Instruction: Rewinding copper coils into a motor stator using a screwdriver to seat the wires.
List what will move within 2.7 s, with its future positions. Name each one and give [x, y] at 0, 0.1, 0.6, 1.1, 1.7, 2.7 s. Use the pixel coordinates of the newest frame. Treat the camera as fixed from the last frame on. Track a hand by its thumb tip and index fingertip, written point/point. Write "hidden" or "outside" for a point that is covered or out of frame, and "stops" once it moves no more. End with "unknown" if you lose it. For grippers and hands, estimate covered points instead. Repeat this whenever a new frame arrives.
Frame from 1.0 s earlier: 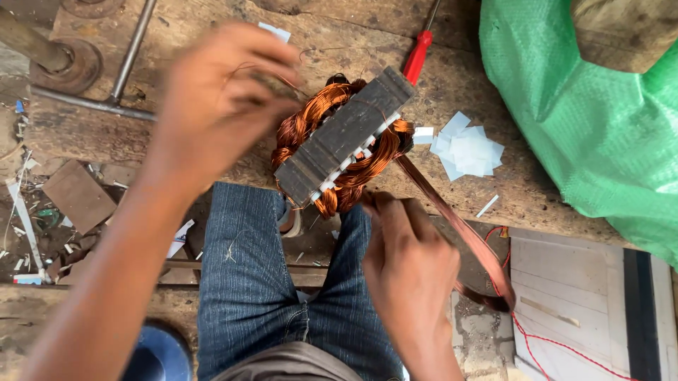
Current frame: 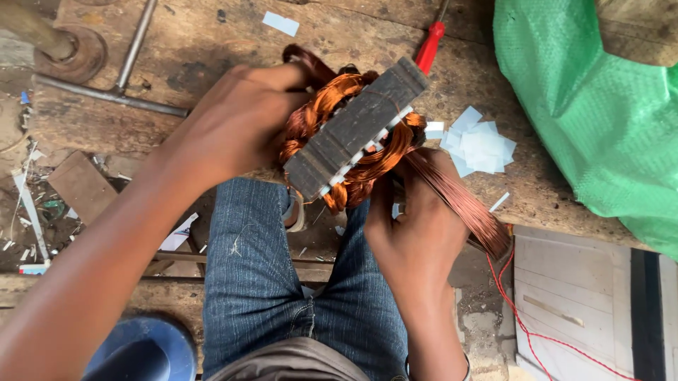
loose copper wire coil: [445, 193] [436, 183] [433, 183] [430, 187] [399, 210] [403, 213]
left hand: [268, 116]/[317, 93] [262, 112]/[304, 92] [273, 132]/[287, 126] [287, 101]/[319, 105] [286, 122]/[332, 102] [253, 254]/[257, 245]
right hand: [383, 189]/[394, 164] [382, 186]/[395, 163] [378, 188]/[390, 172] [368, 197]/[389, 175] [364, 228]/[373, 197] [466, 279]/[478, 267]

